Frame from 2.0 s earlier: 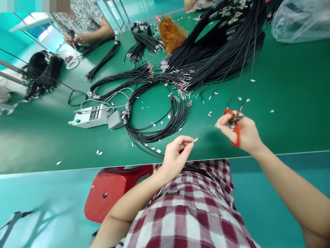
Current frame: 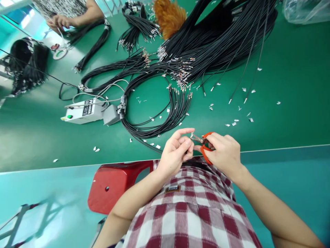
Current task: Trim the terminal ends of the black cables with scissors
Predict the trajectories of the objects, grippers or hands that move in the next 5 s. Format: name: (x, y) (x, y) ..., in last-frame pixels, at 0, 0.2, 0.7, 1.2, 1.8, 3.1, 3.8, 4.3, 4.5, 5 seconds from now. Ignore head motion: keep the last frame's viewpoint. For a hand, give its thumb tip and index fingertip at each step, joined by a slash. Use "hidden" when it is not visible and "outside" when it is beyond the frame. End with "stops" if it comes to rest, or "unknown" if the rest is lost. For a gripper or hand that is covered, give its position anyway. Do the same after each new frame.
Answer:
orange-handled scissors: (205, 144) (206, 144) (207, 146) (209, 144) (212, 145) (213, 137) (210, 145) (220, 146) (213, 144) (208, 145)
left hand: (195, 138)/(194, 130) (195, 138)/(194, 131) (195, 139)/(195, 131) (196, 139)/(196, 132) (195, 137)/(193, 130) (204, 149)/(197, 150) (202, 143)/(193, 147) (200, 142)/(192, 146) (200, 142)/(193, 146) (199, 143)/(195, 146)
right hand: (196, 144)/(205, 143) (198, 144)/(207, 142) (198, 145)/(207, 144) (204, 141)/(215, 144) (207, 137)/(213, 146) (201, 139)/(204, 137) (203, 143)/(212, 144) (204, 145)/(209, 150) (202, 145)/(212, 144) (201, 143)/(212, 143)

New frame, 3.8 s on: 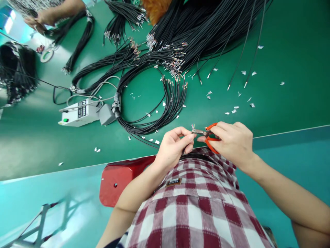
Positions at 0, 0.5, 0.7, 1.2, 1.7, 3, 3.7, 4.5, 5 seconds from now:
orange-handled scissors: (208, 136) (218, 136) (212, 134) (207, 136) (228, 130) (241, 123) (218, 134) (215, 136) (211, 140)
single black cable: (155, 147) (155, 147) (155, 147) (155, 147) (159, 145) (165, 147) (160, 148) stops
left hand: (198, 134)/(190, 139) (196, 134)/(189, 138) (197, 134)/(190, 138) (195, 134)/(192, 138) (197, 137)/(197, 141) (200, 161)/(199, 159) (202, 142)/(198, 143) (199, 137)/(196, 142) (197, 137)/(196, 145)
right hand: (202, 134)/(211, 134) (202, 136)/(208, 141) (200, 136)/(211, 134) (199, 135)/(211, 134) (212, 135)/(214, 133) (226, 121)/(227, 126) (205, 135)/(208, 134) (201, 135)/(204, 136) (199, 139)/(200, 138)

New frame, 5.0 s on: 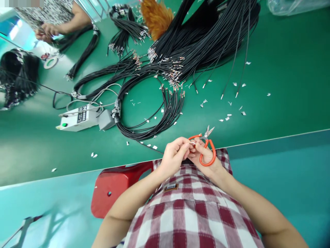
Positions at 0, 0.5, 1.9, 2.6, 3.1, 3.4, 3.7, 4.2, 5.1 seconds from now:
orange-handled scissors: (205, 145) (204, 141) (202, 153) (203, 153) (205, 149) (210, 140) (202, 153) (204, 154) (218, 121)
left hand: (193, 142)/(191, 149) (193, 144)/(187, 147) (187, 140)/(187, 145) (186, 142)/(186, 146) (187, 141)/(187, 147) (190, 147)/(190, 155) (195, 155)/(193, 163) (197, 158)/(192, 167) (193, 141)/(190, 143)
right hand: (195, 144)/(196, 143) (194, 143)/(195, 140) (185, 155)/(198, 159) (185, 153)/(201, 157) (191, 150)/(198, 153) (195, 146)/(199, 146) (200, 154)/(202, 157) (198, 159)/(203, 160) (215, 120)/(213, 120)

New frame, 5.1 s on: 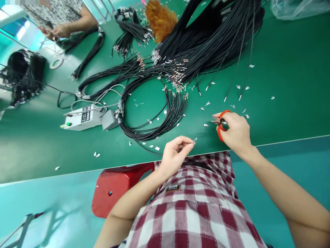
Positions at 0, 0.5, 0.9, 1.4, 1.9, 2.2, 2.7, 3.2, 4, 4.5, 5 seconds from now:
orange-handled scissors: (221, 123) (212, 136) (212, 138) (213, 142) (203, 146) (202, 146) (201, 146) (201, 146) (209, 140) (215, 134) (200, 145)
single black cable: (157, 153) (157, 153) (157, 154) (156, 153) (155, 151) (155, 151) (155, 151) (154, 152) (158, 153) (155, 155) (151, 157)
left hand: (196, 143)/(194, 145) (194, 141)/(193, 145) (192, 141)/(192, 138) (188, 138)/(189, 133) (186, 139)/(188, 134) (187, 141)/(189, 135) (188, 142)/(190, 137) (185, 140)/(188, 136) (194, 146)/(190, 139) (191, 150)/(191, 153) (185, 139)/(180, 143)
right hand: (218, 122)/(217, 122) (193, 139)/(202, 137) (193, 140)/(202, 139) (197, 141)/(203, 143) (193, 147)/(203, 146) (192, 147)/(203, 145) (193, 145)/(204, 146) (196, 144)/(205, 150) (191, 144)/(201, 143) (198, 133)/(206, 136) (193, 145)/(201, 142)

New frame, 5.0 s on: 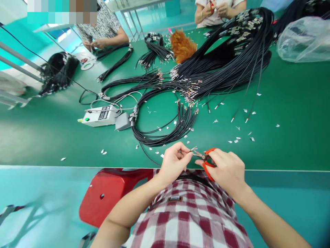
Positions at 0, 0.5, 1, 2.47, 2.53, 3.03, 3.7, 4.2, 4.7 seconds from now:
orange-handled scissors: (206, 161) (222, 136) (224, 129) hidden hidden hidden hidden (217, 126) (217, 126)
coiled bundle of black cables: (162, 118) (162, 118) (162, 119) (81, 156) (78, 155) (95, 155) (42, 130) stops
single black cable: (156, 163) (163, 164) (33, 153) stops
left hand: (194, 152)/(188, 155) (199, 161)/(199, 158) (146, 132)/(139, 129) unknown
right hand: (199, 159)/(207, 157) (214, 140)/(218, 136) (224, 135)/(228, 130) (115, 84)/(84, 134) (108, 114)/(86, 145) (83, 160)/(89, 147) (56, 133)/(69, 132) (119, 140)/(129, 142) (123, 154)/(119, 146)

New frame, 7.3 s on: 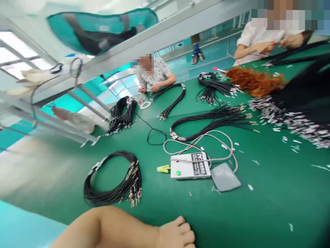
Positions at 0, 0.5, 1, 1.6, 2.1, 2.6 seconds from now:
coiled bundle of black cables: (112, 178) (112, 178) (112, 178) (113, 188) (122, 185) (129, 178)
single black cable: (105, 222) (105, 222) (105, 222) (105, 222) outside (112, 247)
left hand: outside/(188, 246) (131, 197)/(135, 195) (118, 184)/(123, 179) (131, 169)/(133, 168) (141, 142)/(143, 136) (92, 203)/(97, 199)

